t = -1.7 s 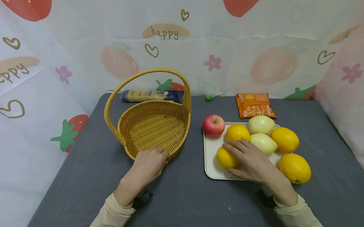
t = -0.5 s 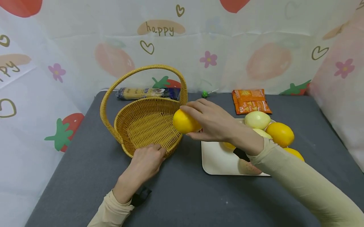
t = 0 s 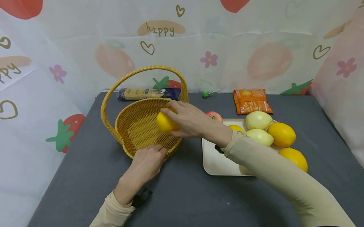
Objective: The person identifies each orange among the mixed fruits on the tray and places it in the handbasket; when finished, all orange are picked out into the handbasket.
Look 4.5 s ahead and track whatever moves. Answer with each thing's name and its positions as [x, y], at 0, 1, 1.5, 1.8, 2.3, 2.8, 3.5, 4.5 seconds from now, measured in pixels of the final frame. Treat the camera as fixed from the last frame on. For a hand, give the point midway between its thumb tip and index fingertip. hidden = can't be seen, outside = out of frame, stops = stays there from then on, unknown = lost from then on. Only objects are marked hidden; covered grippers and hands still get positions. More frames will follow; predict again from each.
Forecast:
right hand: [165, 121] [164, 125] [164, 121] [164, 121] [166, 122] [200, 119] [275, 136] [276, 159]

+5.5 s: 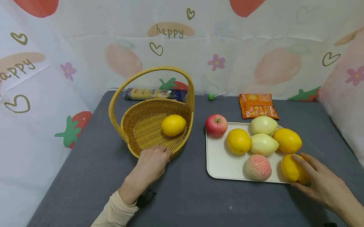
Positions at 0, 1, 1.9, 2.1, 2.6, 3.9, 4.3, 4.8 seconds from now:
orange: [296, 169] [296, 168] [291, 156] [285, 154] [277, 149] [234, 139] [223, 135] [205, 129]
right hand: [282, 168] [283, 166] [277, 156] [272, 153] [265, 150] [226, 139] [215, 136] [200, 131]

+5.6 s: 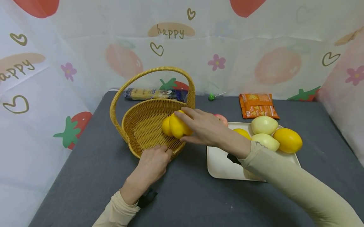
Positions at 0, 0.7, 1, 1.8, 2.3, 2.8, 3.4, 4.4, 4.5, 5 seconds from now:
orange: [181, 125] [165, 112] [159, 109] [158, 106] [158, 109] [159, 114] stops
right hand: [176, 126] [161, 113] [156, 110] [153, 106] [152, 109] [157, 111] [157, 112] [197, 123] [206, 124] [255, 125]

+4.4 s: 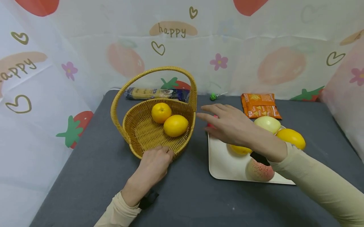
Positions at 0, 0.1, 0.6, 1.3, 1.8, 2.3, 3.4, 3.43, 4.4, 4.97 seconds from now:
orange: [291, 139] [291, 139] [291, 139] [291, 139] [290, 142] [295, 136] [266, 122] [264, 122] [209, 121] [176, 123]
right hand: [198, 123] [208, 124] [257, 125] [279, 136] [277, 141] [281, 136] [255, 125] [253, 125] [201, 126] [172, 126]

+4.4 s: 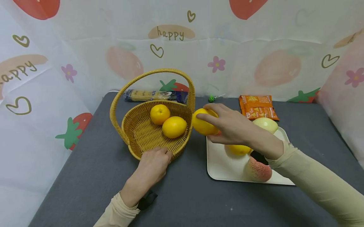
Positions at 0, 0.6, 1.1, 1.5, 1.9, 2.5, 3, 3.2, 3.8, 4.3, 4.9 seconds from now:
orange: [206, 122] [174, 124] [152, 122] [142, 124] [140, 126] [142, 129] [142, 129] [142, 129] [141, 128] stops
right hand: [199, 126] [171, 127] [150, 126] [140, 127] [138, 128] [142, 125] [142, 126] [142, 126] [142, 126] [149, 127] [184, 129]

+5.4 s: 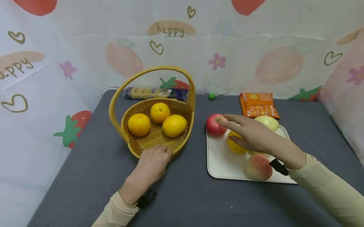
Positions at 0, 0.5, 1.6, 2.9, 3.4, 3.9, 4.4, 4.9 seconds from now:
orange: [238, 143] [238, 143] [239, 141] [239, 142] [237, 134] [228, 127] [215, 123] [195, 122]
right hand: [219, 130] [233, 133] [229, 142] [229, 142] [228, 134] [221, 130] [207, 126] [190, 126]

